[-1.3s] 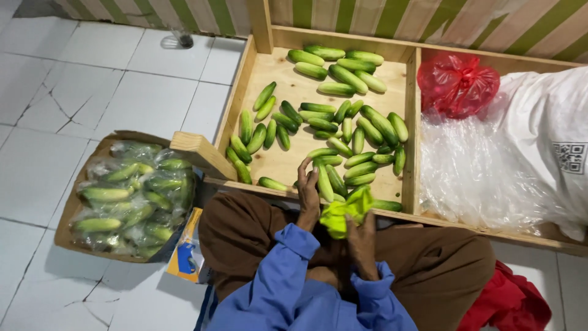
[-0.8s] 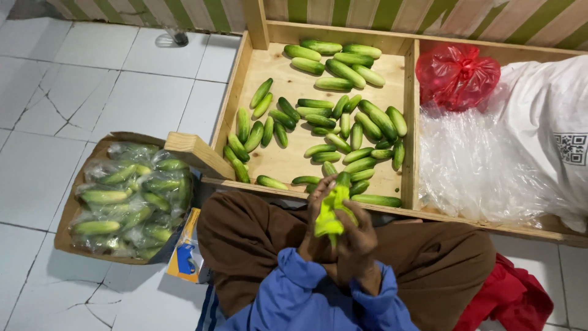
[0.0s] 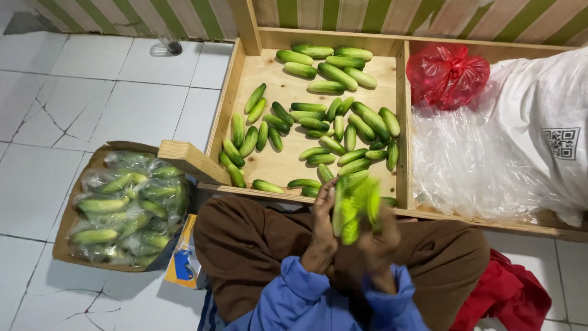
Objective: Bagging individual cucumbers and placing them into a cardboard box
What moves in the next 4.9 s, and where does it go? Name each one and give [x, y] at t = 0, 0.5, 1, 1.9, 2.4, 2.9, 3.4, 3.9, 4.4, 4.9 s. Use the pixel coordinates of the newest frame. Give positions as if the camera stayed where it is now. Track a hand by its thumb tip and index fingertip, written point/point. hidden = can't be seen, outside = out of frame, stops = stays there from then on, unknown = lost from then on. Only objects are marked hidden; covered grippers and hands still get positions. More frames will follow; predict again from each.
green cucumber: [340, 206] [337, 203] [353, 214] [321, 201] [323, 201] [396, 193] [419, 185] [416, 187] [382, 179] [354, 188]
yellow-green cloth: [359, 206] [340, 211] [363, 185] [334, 216] [337, 224] stops
small clear plastic bag: hidden hidden hidden hidden hidden hidden hidden [477, 173] [429, 178] [349, 162]
left hand: [333, 190]/[339, 180] [337, 200]/[337, 187] [341, 199]/[348, 191] [309, 187]/[335, 194] [316, 182]/[321, 187] [405, 176]/[403, 180] [431, 172]/[427, 178] [426, 173]/[421, 167] [377, 151]/[389, 157] [350, 171]/[357, 169]
right hand: [359, 215]/[365, 206] [367, 258]/[363, 243] [371, 194]/[369, 175] [332, 224]/[338, 223] [341, 228]/[341, 219] [445, 176]/[446, 168] [476, 181]/[482, 175] [500, 173]/[502, 168] [461, 170]/[455, 162] [373, 171]/[379, 156]

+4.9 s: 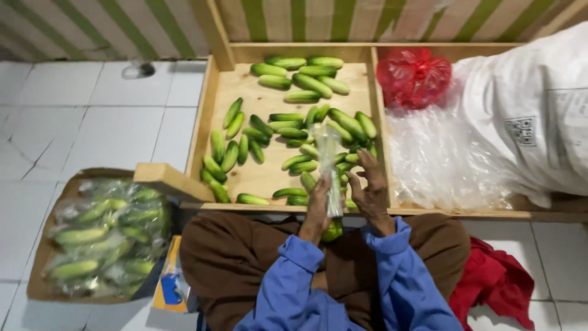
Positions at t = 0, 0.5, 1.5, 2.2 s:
green cucumber: [335, 190] [313, 191] [326, 217] [315, 205]
small clear plastic bag: [328, 165] [289, 167] [275, 178] [300, 175]
left hand: [329, 174]/[336, 172] [294, 176]/[301, 170] [274, 180]/[276, 174] [310, 184]/[313, 187]
right hand: [351, 172]/[355, 157] [315, 203]/[318, 192] [327, 210]/[329, 196] [311, 210]/[327, 185]

